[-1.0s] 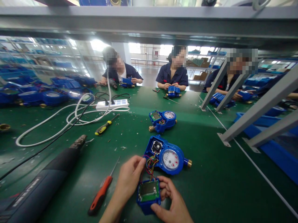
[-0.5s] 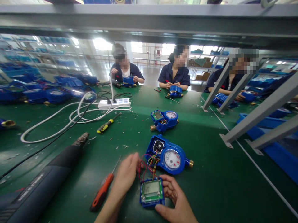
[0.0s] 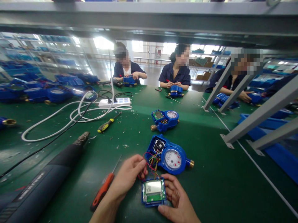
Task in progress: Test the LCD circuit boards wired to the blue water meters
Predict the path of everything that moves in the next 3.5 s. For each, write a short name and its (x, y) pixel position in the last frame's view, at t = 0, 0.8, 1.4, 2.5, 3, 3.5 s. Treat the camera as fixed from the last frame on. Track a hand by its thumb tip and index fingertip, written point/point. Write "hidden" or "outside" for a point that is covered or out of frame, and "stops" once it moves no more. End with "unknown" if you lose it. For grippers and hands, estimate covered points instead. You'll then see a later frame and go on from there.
left hand: (146, 160)/(146, 167) (158, 177)/(160, 175) (149, 160)/(149, 160) (141, 158)/(143, 166) (148, 178)/(147, 182) (149, 179)/(143, 184)
right hand: (162, 211)/(163, 178) (155, 209)/(160, 177) (155, 214)/(160, 181) (160, 217)/(164, 179) (162, 213)/(167, 179) (165, 211)/(167, 177)

